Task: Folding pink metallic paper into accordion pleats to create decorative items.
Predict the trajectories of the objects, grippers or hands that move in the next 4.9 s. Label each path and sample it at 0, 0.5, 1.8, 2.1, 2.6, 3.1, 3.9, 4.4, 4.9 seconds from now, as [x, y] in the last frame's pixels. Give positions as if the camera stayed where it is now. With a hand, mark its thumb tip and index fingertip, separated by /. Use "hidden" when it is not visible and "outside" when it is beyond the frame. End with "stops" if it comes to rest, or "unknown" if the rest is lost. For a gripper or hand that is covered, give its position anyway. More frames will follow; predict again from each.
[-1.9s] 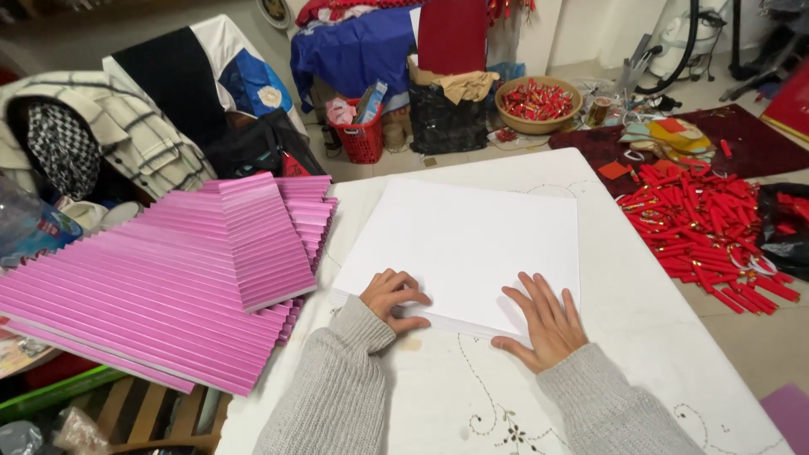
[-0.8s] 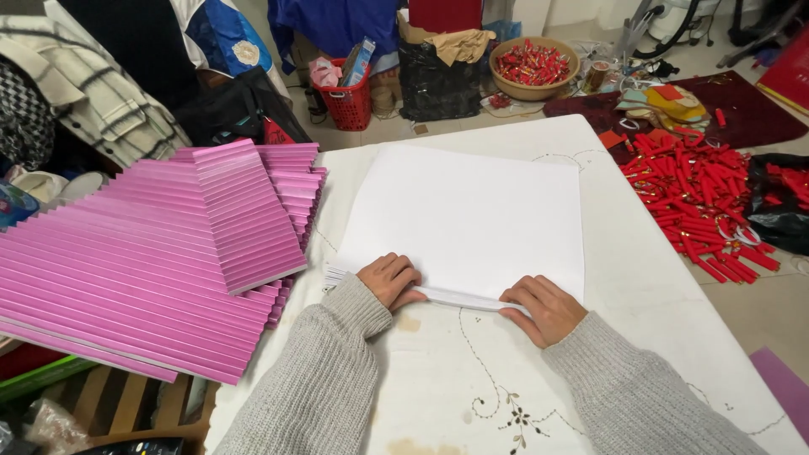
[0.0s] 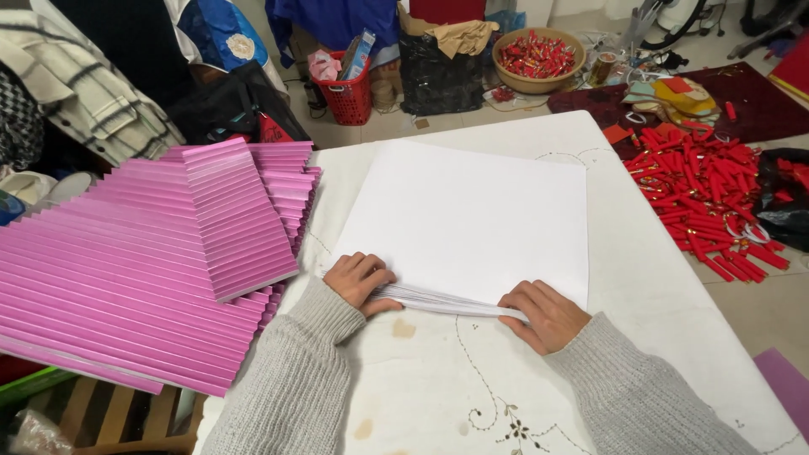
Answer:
half-pleated pink paper sheet with white back: [465, 227] [467, 225] [467, 222] [464, 224] [467, 222] [465, 223] [511, 113] [434, 175] [499, 268]
left hand: [402, 307]/[389, 281] [407, 286]/[381, 271] [395, 290]/[389, 266] [382, 276]/[384, 266] [391, 257]/[386, 260] [385, 253]/[382, 249] [378, 253]/[393, 226] [464, 284]/[461, 271] [540, 444]/[552, 393]
right hand: [502, 319]/[504, 307] [507, 299]/[495, 290] [498, 307]/[497, 286] [514, 303]/[504, 285] [522, 282]/[507, 273] [523, 276]/[512, 267] [612, 268]/[623, 283] [501, 304]/[504, 267] [533, 337]/[521, 316]

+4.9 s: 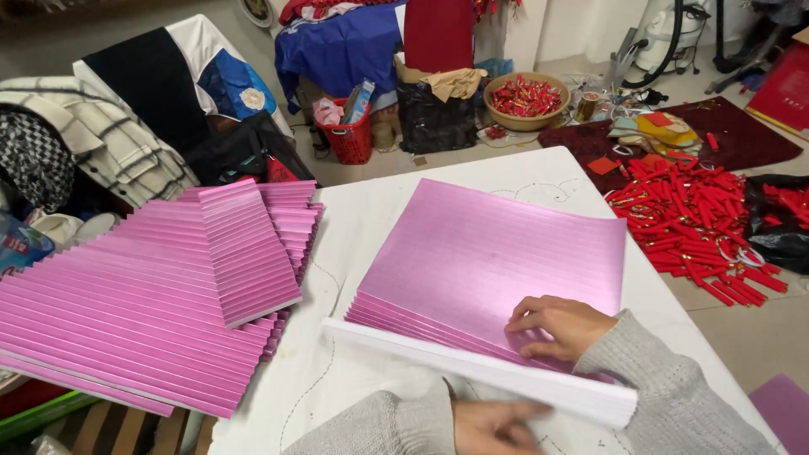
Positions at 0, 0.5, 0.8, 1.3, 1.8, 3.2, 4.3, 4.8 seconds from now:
half-pleated pink paper sheet with white back: [487, 288] [491, 314] [488, 316] [482, 315] [482, 315] [483, 312] stops
left hand: [527, 454]/[541, 409] [434, 319]/[438, 303] [429, 317]/[431, 309] [424, 320]/[420, 317] [425, 321]/[418, 318] [424, 316]/[416, 317] [426, 309]/[418, 314] [427, 312]/[423, 315]
right hand: [521, 353]/[510, 335] [516, 355]/[503, 329] [512, 351]/[499, 332] [507, 346]/[502, 339] [503, 344]/[504, 344] [506, 340]/[508, 343] [507, 328]/[505, 332] [504, 328]/[501, 332]

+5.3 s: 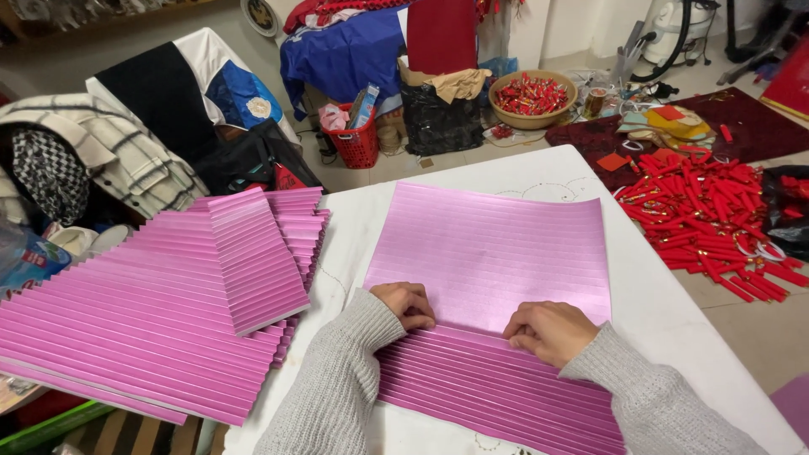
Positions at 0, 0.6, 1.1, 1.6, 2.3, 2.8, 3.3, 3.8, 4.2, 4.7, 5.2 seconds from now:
half-pleated pink paper sheet with white back: [489, 316] [492, 315] [487, 315] [473, 281] [449, 180] [427, 266] [481, 186] [420, 217] [394, 275] [483, 288] [495, 328]
left hand: [433, 326]/[431, 323] [390, 287]/[375, 272] [379, 285]/[355, 254] [359, 261]/[346, 232] [324, 249]/[286, 212] [330, 247]/[309, 234] [415, 279]/[391, 302] [464, 313]/[464, 298] [474, 323]/[468, 323] [506, 415]/[498, 330] [362, 260]/[349, 239]
right hand: [512, 345]/[508, 340] [594, 325]/[626, 330] [592, 338]/[604, 325] [593, 307]/[613, 306] [603, 238]/[610, 213] [625, 229]/[627, 211] [673, 73]/[683, 54] [529, 249]/[521, 243] [514, 346]/[495, 339] [611, 263]/[593, 251] [652, 243]/[632, 243]

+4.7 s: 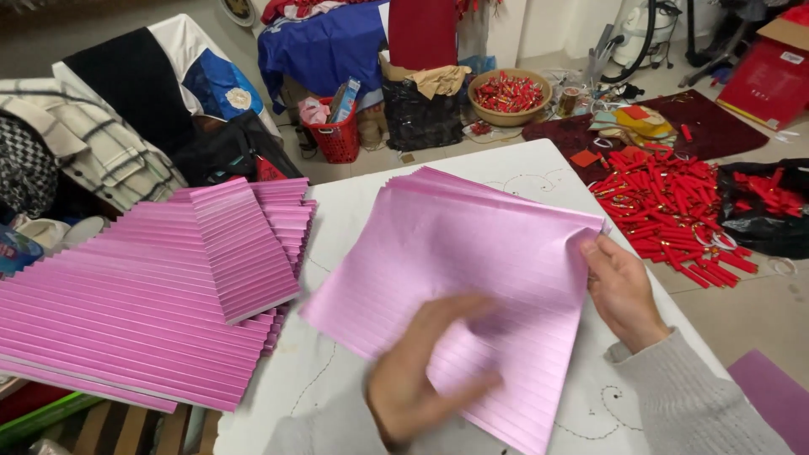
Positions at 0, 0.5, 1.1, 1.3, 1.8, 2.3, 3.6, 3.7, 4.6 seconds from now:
half-pleated pink paper sheet with white back: [468, 272] [480, 307] [473, 278] [484, 290] [479, 247] [467, 236] [471, 267] stops
left hand: [495, 378]/[487, 301] [351, 246]/[337, 227] [334, 249]/[283, 213] [348, 276]/[315, 218] [335, 274]/[288, 220] [339, 258]/[309, 220] [531, 291]/[521, 238] [535, 289]/[527, 240] [502, 282]/[522, 254]
right hand: [585, 245]/[569, 234] [621, 224]/[603, 225] [635, 246]/[672, 182] [635, 271]/[665, 185] [652, 252]/[705, 204] [611, 255]/[648, 206] [574, 284]/[582, 252] [576, 284]/[582, 253] [556, 288]/[573, 263]

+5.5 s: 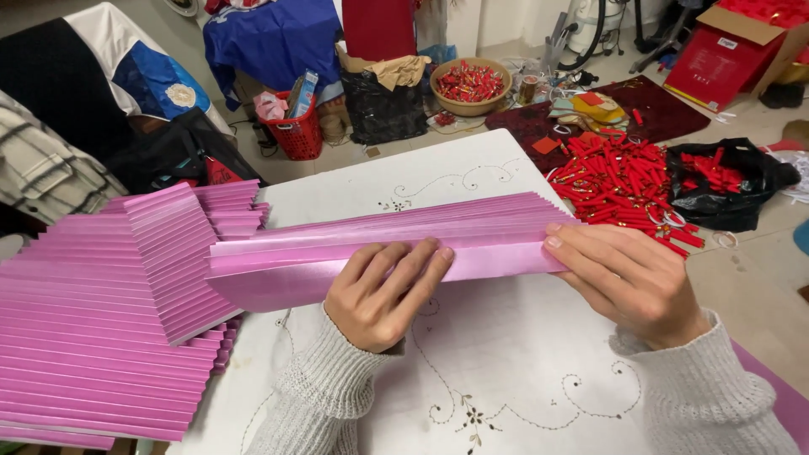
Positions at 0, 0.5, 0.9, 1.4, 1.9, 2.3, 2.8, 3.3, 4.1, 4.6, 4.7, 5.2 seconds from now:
half-pleated pink paper sheet with white back: [398, 249] [412, 257] [468, 245] [485, 249] [484, 239] [462, 248] [458, 248] [451, 247] [485, 229] [500, 244] [503, 248] [442, 275]
left hand: [431, 258]/[448, 251] [450, 278]/[466, 260] [441, 277]/[423, 235] [409, 269]/[428, 246] [391, 270]/[376, 262] [442, 288]/[429, 284] [438, 288]/[426, 289] [432, 285]/[425, 281] [364, 257]/[348, 223] [402, 275]/[398, 258] [403, 276]/[400, 260] [452, 320]/[439, 266]
right hand: [557, 258]/[549, 246] [528, 279]/[521, 247] [560, 247]/[539, 234] [539, 257]/[510, 253] [531, 250]/[506, 249] [483, 290]/[476, 284] [466, 296]/[471, 292] [469, 293]/[469, 283] [561, 233]/[552, 226] [524, 252]/[520, 249] [526, 252]/[519, 252] [447, 352]/[433, 345]

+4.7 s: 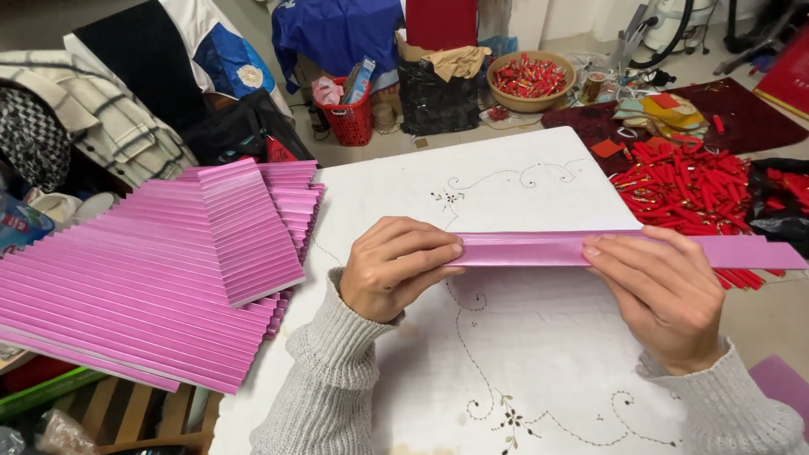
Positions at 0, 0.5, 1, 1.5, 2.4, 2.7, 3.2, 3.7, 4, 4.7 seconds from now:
half-pleated pink paper sheet with white back: [569, 249] [494, 272] [489, 285] [483, 283] [490, 285] [484, 287] [485, 286] [494, 285] [485, 274] [475, 310]
left hand: [461, 267]/[460, 250] [500, 318]/[492, 261] [478, 329]/[477, 287] [467, 334]/[460, 284] [589, 440]/[583, 360] [503, 418]/[498, 360] [365, 393]/[364, 361] [379, 370]/[366, 359] [351, 331]/[349, 316] [329, 326]/[322, 355]
right hand: [592, 256]/[585, 256] [490, 349]/[476, 340] [465, 382]/[458, 362] [559, 373]/[546, 353] [615, 366]/[604, 344] [608, 366]/[594, 347] [609, 361]/[595, 348] [635, 355]/[646, 314] [653, 334]/[673, 290] [648, 305]/[667, 347]

